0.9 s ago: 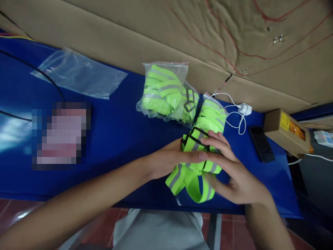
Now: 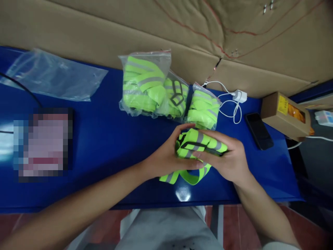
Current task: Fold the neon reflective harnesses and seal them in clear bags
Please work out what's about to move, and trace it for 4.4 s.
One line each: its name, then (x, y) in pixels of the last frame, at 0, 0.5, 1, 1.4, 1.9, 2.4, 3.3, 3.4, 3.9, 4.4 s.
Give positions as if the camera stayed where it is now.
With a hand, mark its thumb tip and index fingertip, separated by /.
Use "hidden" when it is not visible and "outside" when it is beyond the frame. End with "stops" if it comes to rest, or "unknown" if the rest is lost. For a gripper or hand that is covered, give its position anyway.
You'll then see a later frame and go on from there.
neon reflective harness: (198, 150) (196, 153) (187, 148) (193, 161) (207, 149) (207, 146) (224, 142) (222, 144) (218, 144) (214, 145)
empty clear zip bag: (55, 76) (55, 76) (55, 76) (55, 76) (55, 76) (36, 37) (156, 165) (155, 163) (160, 175) (160, 175)
left hand: (205, 168)/(197, 130) (179, 180)/(195, 127) (187, 162)/(195, 119) (192, 185)/(212, 132) (92, 78)/(101, 77) (41, 58)/(52, 61) (180, 161)/(172, 134) (174, 167)/(178, 139) (71, 138)/(48, 118) (166, 181)/(161, 138)
right hand: (193, 154)/(196, 134) (201, 161)/(191, 154) unknown

